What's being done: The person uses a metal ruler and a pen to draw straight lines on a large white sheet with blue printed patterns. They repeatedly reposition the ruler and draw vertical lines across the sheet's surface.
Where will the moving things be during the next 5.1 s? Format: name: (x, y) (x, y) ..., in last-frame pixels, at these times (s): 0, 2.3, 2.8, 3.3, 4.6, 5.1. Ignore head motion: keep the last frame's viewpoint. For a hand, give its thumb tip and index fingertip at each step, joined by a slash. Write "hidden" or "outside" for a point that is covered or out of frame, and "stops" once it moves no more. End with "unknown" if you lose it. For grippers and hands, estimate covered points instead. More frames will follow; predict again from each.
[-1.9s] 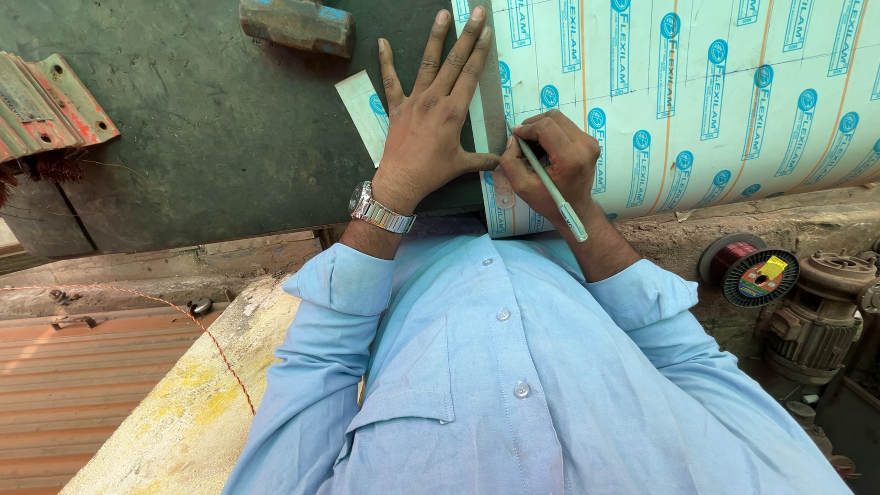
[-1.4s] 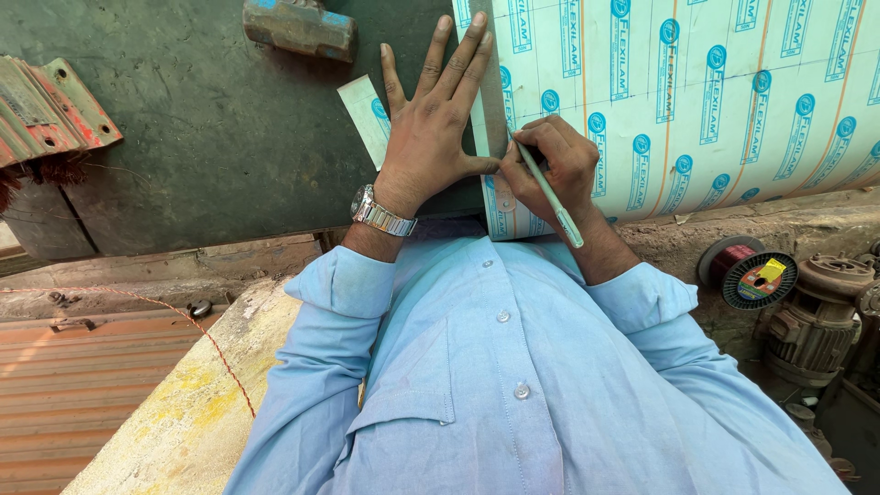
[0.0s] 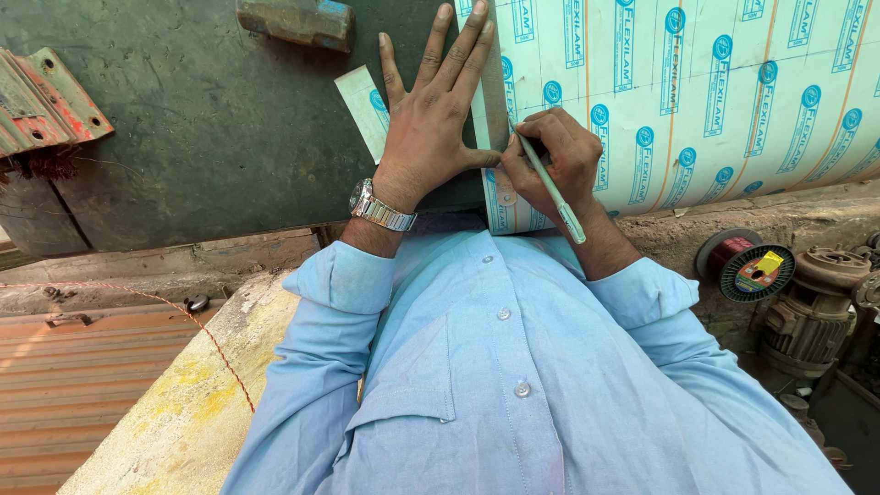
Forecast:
metal ruler: (492, 96) (490, 69) stops
pale green pen: (549, 184) outside hidden hidden (575, 51) (570, 20)
left hand: (508, 164)/(489, 32) (501, 181)/(488, 27) stops
right hand: (517, 134)/(524, 133) outside unknown

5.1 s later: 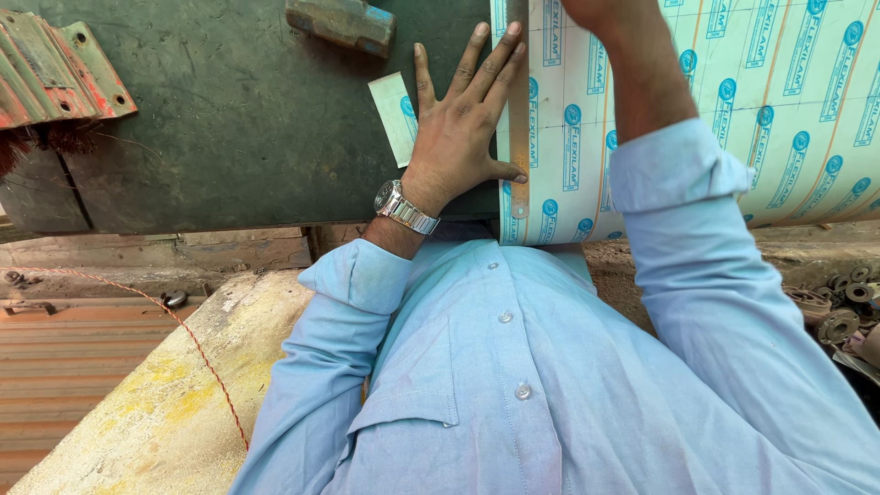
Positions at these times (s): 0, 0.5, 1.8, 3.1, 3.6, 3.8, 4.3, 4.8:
metal ruler: (518, 94) (515, 94) (476, 95) (468, 71) stops
pale green pen: (599, 51) (596, 22) (615, 176) (528, 158) (607, 139) (569, 157) (569, 152) (575, 157)
left hand: (515, 192)/(521, 49) (512, 189)/(518, 49) (481, 190)/(470, 55) (508, 194)/(508, 143) (502, 196)/(505, 142) (504, 197)/(506, 139) (505, 193)/(497, 140) (485, 174)/(468, 136)

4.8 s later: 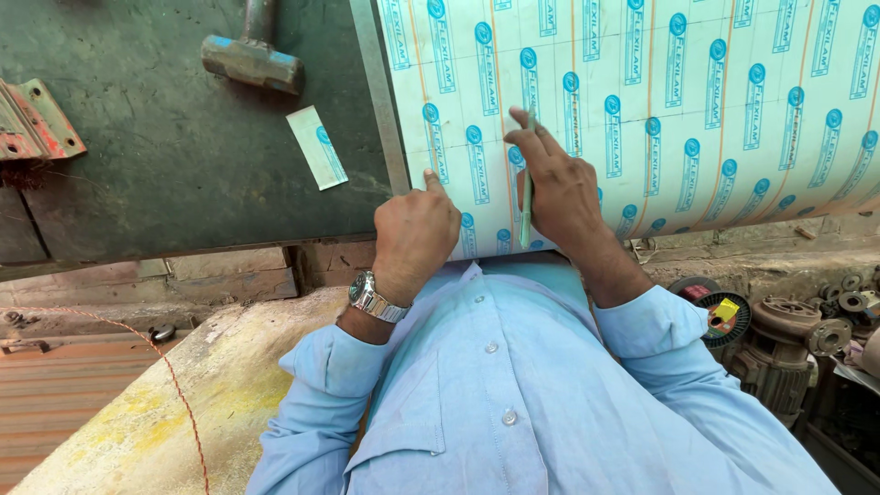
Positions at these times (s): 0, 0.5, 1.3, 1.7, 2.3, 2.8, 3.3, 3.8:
pale green pen: (528, 179) (566, 166) (627, 148) (666, 135) (681, 126) (708, 120) (731, 112) (725, 103)
left hand: (446, 200)/(428, 165) (441, 195)/(420, 168) (447, 182)/(421, 181) (448, 175)/(424, 186) (446, 169)/(423, 185) (440, 170)/(417, 187) (442, 155)/(417, 154) (851, 307)/outside
right hand: (535, 170)/(515, 138) (559, 161)/(555, 130) (632, 138)/(626, 109) (666, 129)/(663, 92) (687, 118)/(679, 87) (710, 116)/(709, 83) (737, 107)/(729, 74) (726, 105)/(723, 68)

